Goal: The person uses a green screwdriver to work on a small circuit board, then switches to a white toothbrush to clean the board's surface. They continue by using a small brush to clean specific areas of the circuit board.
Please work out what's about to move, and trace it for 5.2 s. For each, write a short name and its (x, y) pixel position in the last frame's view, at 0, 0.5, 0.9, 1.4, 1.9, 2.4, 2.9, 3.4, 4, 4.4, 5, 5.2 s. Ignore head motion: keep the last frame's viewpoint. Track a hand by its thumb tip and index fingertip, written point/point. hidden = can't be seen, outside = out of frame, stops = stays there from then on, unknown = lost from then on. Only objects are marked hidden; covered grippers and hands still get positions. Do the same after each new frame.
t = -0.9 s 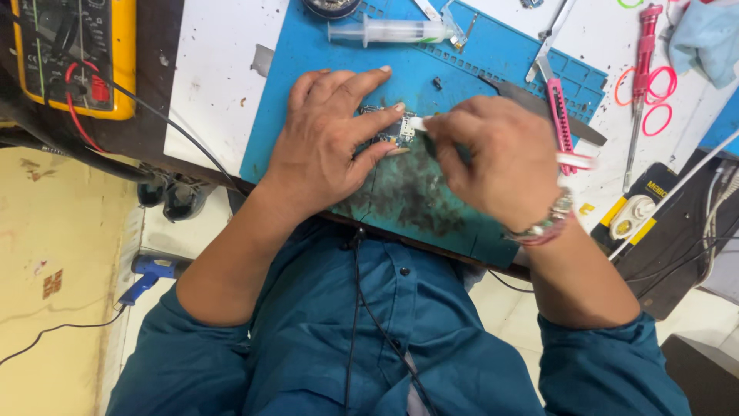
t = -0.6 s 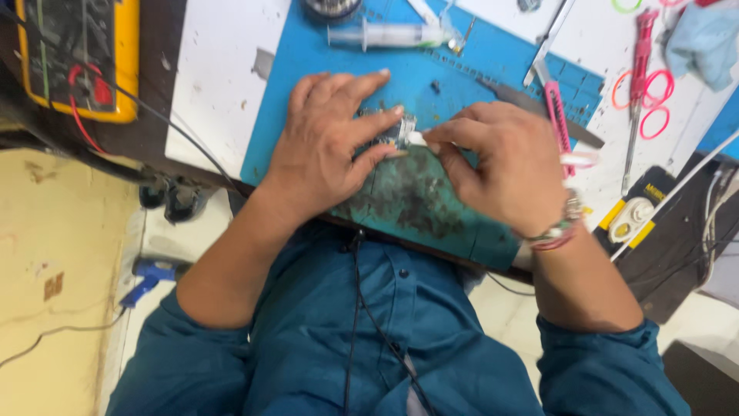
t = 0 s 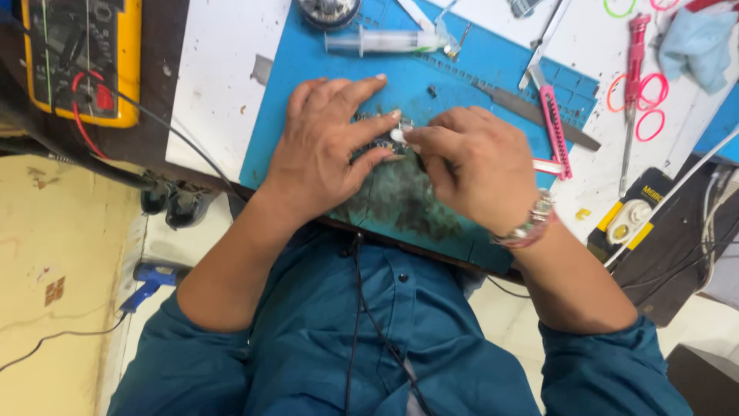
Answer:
white toothbrush with red grip: (478, 153) (487, 159) (494, 158) (457, 152) (447, 159) (451, 158) (619, 113) (612, 76) stops
small circuit board: (387, 134) (390, 134) (385, 135) (382, 133) (378, 138) (383, 138) (387, 142) (396, 146) (381, 138) stops
pink utility knife: (553, 127) (553, 127) (553, 127) (553, 127) (553, 127) (553, 127) (553, 127) (550, 127) (463, 180) (496, 150) (467, 160) (463, 132)
left hand: (390, 156)/(395, 117) (389, 157)/(393, 116) (392, 158)/(392, 104) (385, 160)/(371, 114) (380, 162)/(376, 119) (382, 164)/(378, 120) (390, 167)/(372, 98) (416, 165)/(392, 97) (409, 184)/(408, 171) (334, 142)/(330, 149) (384, 181)/(356, 179) (396, 175)/(354, 110)
right hand: (427, 151)/(413, 140) (423, 159)/(409, 149) (444, 154)/(433, 145) (405, 155)/(396, 146) (388, 163)/(379, 150) (393, 164)/(386, 152) (570, 71)/(576, 68) (525, 97)/(539, 85) (422, 187)/(439, 168) (456, 149)/(460, 138) (431, 165)/(425, 153) (437, 133)/(436, 127)

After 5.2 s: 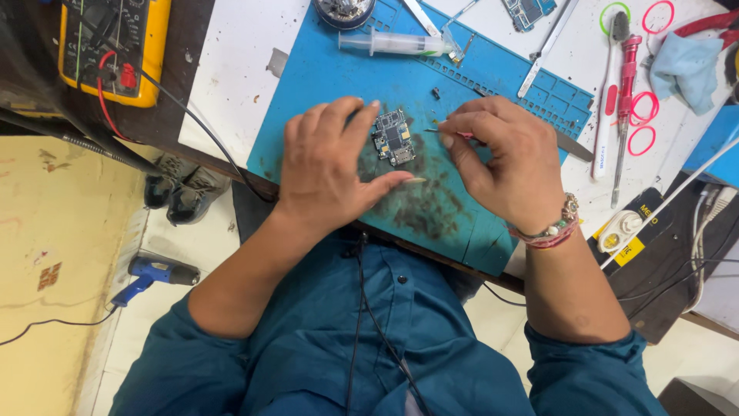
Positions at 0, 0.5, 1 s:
pink utility knife: (473, 139) (463, 141) (458, 141)
left hand: (406, 177)/(372, 112) (404, 175)/(403, 113) (405, 176)/(401, 115)
right hand: (449, 138)/(448, 132) (440, 135)/(434, 129) (438, 135)/(432, 129)

